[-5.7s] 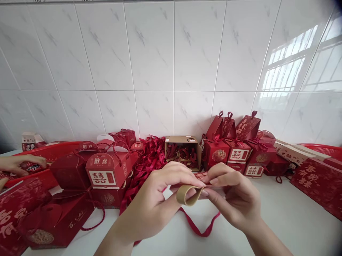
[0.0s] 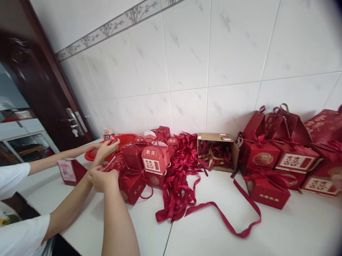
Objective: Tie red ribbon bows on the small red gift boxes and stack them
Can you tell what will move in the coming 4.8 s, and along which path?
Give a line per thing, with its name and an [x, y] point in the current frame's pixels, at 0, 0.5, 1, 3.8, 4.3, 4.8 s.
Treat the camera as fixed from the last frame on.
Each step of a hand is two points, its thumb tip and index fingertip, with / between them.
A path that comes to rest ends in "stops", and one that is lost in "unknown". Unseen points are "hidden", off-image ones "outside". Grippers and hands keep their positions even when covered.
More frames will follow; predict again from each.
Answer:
red floral gift box: [113, 166] [146, 167] [209, 171] hidden hidden hidden
tan handle strap: hidden hidden hidden [210, 158] [220, 170] [254, 189]

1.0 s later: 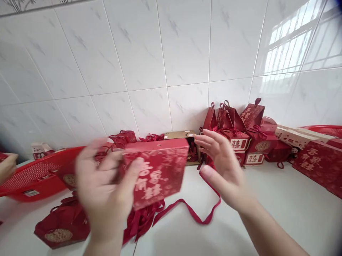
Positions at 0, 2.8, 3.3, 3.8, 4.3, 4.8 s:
red floral gift box: [155, 173] hidden hidden hidden [182, 227] [184, 230]
tan handle strap: hidden [178, 157] [183, 167] [203, 179] [239, 215] [230, 216]
right hand: [202, 165]/[205, 134] [174, 148]/[176, 148] [182, 155]/[181, 152] [194, 155]/[191, 150] [202, 179]/[201, 175] [202, 183]/[202, 178]

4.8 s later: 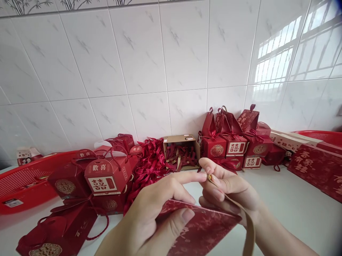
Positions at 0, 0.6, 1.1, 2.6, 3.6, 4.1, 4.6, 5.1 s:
red floral gift box: [198, 229] [198, 228] [172, 204] [205, 176] [197, 193] [201, 186] [205, 184] [207, 183]
tan handle strap: [243, 212] [246, 212] [242, 189] [197, 191] [167, 209] [174, 192] [176, 192] [177, 191]
left hand: [187, 210]/[192, 212] [194, 206]/[200, 209] [167, 178]/[174, 178] [204, 195]/[187, 176] [168, 184]/[170, 180] [183, 181]/[185, 177] [192, 182]/[190, 181] [189, 183]/[188, 183]
right hand: [213, 180]/[210, 177] [217, 174]/[214, 170] [232, 159]/[228, 155] [205, 188]/[218, 185] [196, 218]/[209, 212] [198, 204]/[212, 198] [197, 201]/[213, 193] [198, 202]/[213, 193]

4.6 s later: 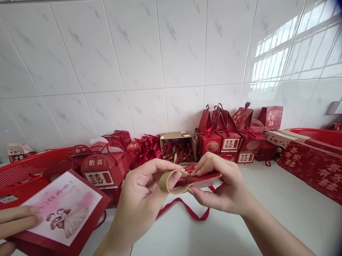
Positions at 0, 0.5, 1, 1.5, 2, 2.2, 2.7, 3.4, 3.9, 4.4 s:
red floral gift box: [197, 175] [198, 174] [200, 172] [197, 170] [196, 166] [195, 167] [193, 169] [197, 172] [194, 177] [194, 174]
tan handle strap: [170, 182] [170, 182] [170, 182] [169, 184] [171, 185] [171, 191] [171, 191] [174, 191] [177, 200] [175, 193]
left hand: [184, 173]/[182, 172] [181, 174]/[181, 174] [181, 173]/[181, 176] [178, 178]/[180, 180] [180, 181]/[184, 183] [184, 183]/[187, 186] [183, 181]/[187, 186] [190, 190]/[191, 183] [192, 193]/[198, 191] [189, 189]/[195, 188]
right hand: [190, 191]/[204, 183] [190, 192]/[204, 183] [191, 190]/[204, 184] [193, 185]/[201, 184] [192, 184]/[201, 179] [194, 185]/[200, 181] [194, 185]/[199, 180] [193, 187]/[197, 156] [195, 196]/[188, 176] [193, 191]/[193, 182]

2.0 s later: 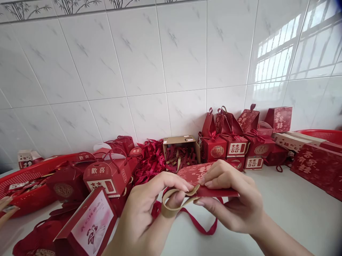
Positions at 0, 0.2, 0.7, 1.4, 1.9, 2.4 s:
red floral gift box: [202, 179] [201, 181] [199, 183] [203, 187] [200, 193] [200, 189]
tan handle strap: [174, 201] [174, 209] [175, 209] [178, 211] [181, 221] [179, 212]
left hand: [185, 197]/[189, 198] [189, 200]/[193, 203] [188, 198]/[193, 203] [196, 209]/[197, 200] [199, 212]/[205, 211] [194, 205]/[202, 206]
right hand: [199, 199]/[208, 195] [200, 201]/[207, 198] [200, 201]/[206, 196] [199, 203]/[203, 170] [202, 215]/[194, 193] [199, 209]/[199, 198]

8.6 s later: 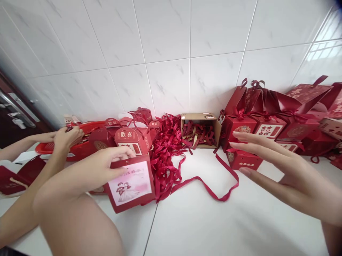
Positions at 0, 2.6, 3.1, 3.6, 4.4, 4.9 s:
red gift box with pink wedding couple picture: hidden hidden hidden hidden [245, 203] [235, 199]
dark red handle strap with flower end: hidden [216, 180] [207, 167] [297, 209] [300, 200] [283, 193]
right hand: [243, 173]/[230, 146] [216, 170]/[224, 176] [203, 160]/[204, 161] [261, 167]/[257, 169] [265, 150]/[259, 161] [259, 146]/[252, 150]

